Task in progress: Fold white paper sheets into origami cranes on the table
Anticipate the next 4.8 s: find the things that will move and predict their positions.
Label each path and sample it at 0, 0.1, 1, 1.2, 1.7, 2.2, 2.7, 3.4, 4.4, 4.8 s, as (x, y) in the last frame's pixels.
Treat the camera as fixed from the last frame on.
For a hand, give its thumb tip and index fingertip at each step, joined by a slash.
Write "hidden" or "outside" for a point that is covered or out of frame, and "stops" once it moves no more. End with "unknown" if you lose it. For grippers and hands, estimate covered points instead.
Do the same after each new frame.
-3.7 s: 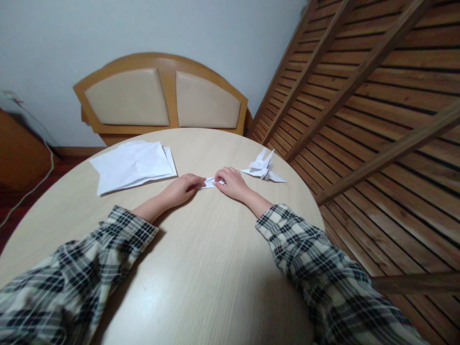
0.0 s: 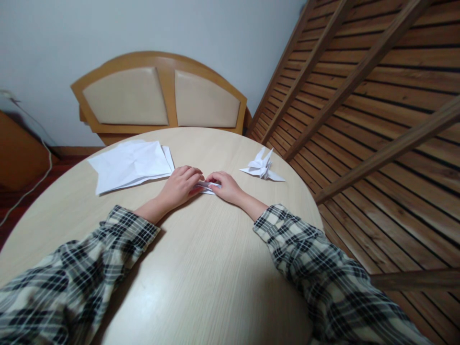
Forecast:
partly folded white paper crane: (208, 188) (208, 188) (205, 187) (202, 178) (209, 165) (204, 172) (202, 177) (205, 178) (200, 171) (203, 176)
left hand: (203, 187)/(204, 182) (205, 188)/(204, 180) (202, 183)/(200, 185) (197, 175)/(195, 164) (197, 174)/(190, 166) (201, 178)/(197, 182) (199, 181)/(199, 183) (202, 181)/(204, 185) (203, 175)/(202, 183) (201, 174)/(199, 182)
right hand: (210, 185)/(205, 184) (209, 185)/(205, 184) (206, 183)/(202, 184) (209, 176)/(207, 177) (215, 170)/(215, 169) (208, 178)/(210, 171) (208, 178)/(206, 180) (205, 181)/(208, 180) (202, 187)/(199, 179) (209, 176)/(204, 177)

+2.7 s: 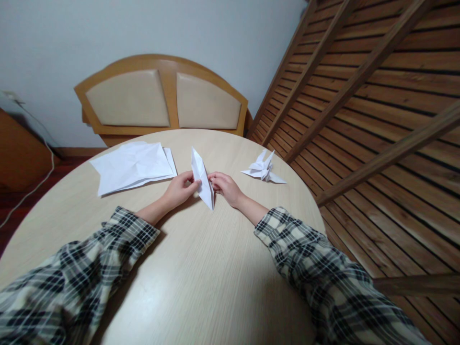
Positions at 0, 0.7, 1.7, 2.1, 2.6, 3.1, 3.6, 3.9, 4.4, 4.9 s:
partly folded white paper crane: (203, 178) (205, 179) (201, 173) (204, 177) (209, 183) (209, 192) (209, 195) (207, 200) stops
left hand: (199, 182)/(199, 184) (202, 182)/(204, 186) (204, 177)/(203, 185) (202, 175)/(199, 184) (208, 181)/(207, 189) (207, 188)/(203, 196) (213, 196)/(214, 203) (212, 198)/(215, 203) (214, 194)/(215, 203) (215, 194)/(213, 206)
right hand: (208, 179)/(206, 181) (206, 182)/(209, 181) (202, 188)/(200, 180) (209, 177)/(205, 178) (206, 175)/(208, 179) (204, 181)/(205, 184) (202, 184)/(209, 191) (203, 180)/(210, 193) (205, 178)/(211, 192) (205, 176)/(211, 193)

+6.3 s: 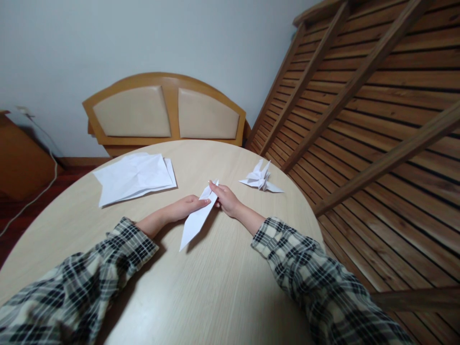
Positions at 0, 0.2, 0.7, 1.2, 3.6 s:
right hand: (208, 182)/(209, 196) (212, 178)/(213, 193) (207, 184)/(209, 195) (200, 194)/(205, 201) (214, 174)/(217, 188)

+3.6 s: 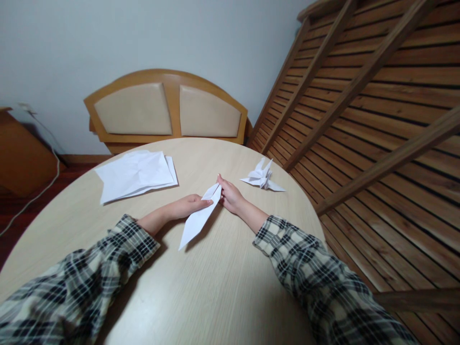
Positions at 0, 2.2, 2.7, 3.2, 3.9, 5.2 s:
partly folded white paper crane: (200, 214) (207, 194) (209, 192) (205, 185) (204, 188) (196, 186)
left hand: (213, 203)/(204, 218) (212, 193)/(211, 204) (212, 196)/(199, 210) (208, 189)/(198, 205) (204, 184)/(196, 199) (192, 177)/(194, 181)
right hand: (216, 172)/(218, 186) (208, 181)/(208, 192) (211, 178)/(211, 188) (207, 181)/(206, 192) (205, 184)/(201, 192) (206, 183)/(208, 198)

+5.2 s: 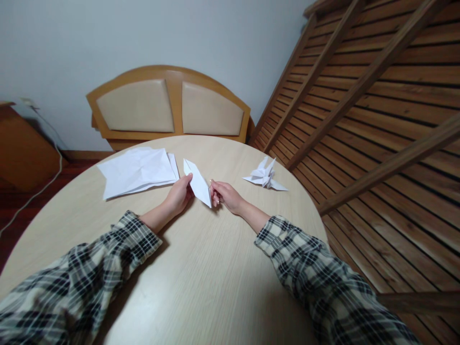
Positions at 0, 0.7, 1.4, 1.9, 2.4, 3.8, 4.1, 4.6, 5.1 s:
partly folded white paper crane: (198, 183) (200, 187) (200, 190) (199, 191) (201, 192) (211, 193) stops
left hand: (194, 175)/(196, 179) (197, 177)/(197, 181) (200, 180)/(197, 185) (200, 181)/(197, 185) (202, 182)/(198, 187) (207, 187)/(204, 197) (208, 187)/(206, 197) (208, 184)/(206, 194) (209, 186)/(205, 198)
right hand: (209, 181)/(210, 195) (208, 196)/(209, 182) (205, 195)/(200, 190) (206, 197)/(199, 193) (206, 195)/(200, 192) (209, 183)/(208, 188) (208, 182)/(209, 188) stops

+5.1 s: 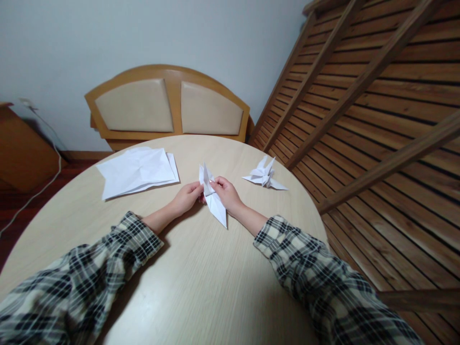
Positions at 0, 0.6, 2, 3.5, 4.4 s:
partly folded white paper crane: (212, 196) (212, 194) (205, 194) (205, 202) (205, 209)
right hand: (208, 181)/(212, 187) (208, 179)/(212, 186) (206, 182)/(208, 193) (204, 186)/(208, 194) (200, 192)/(205, 200)

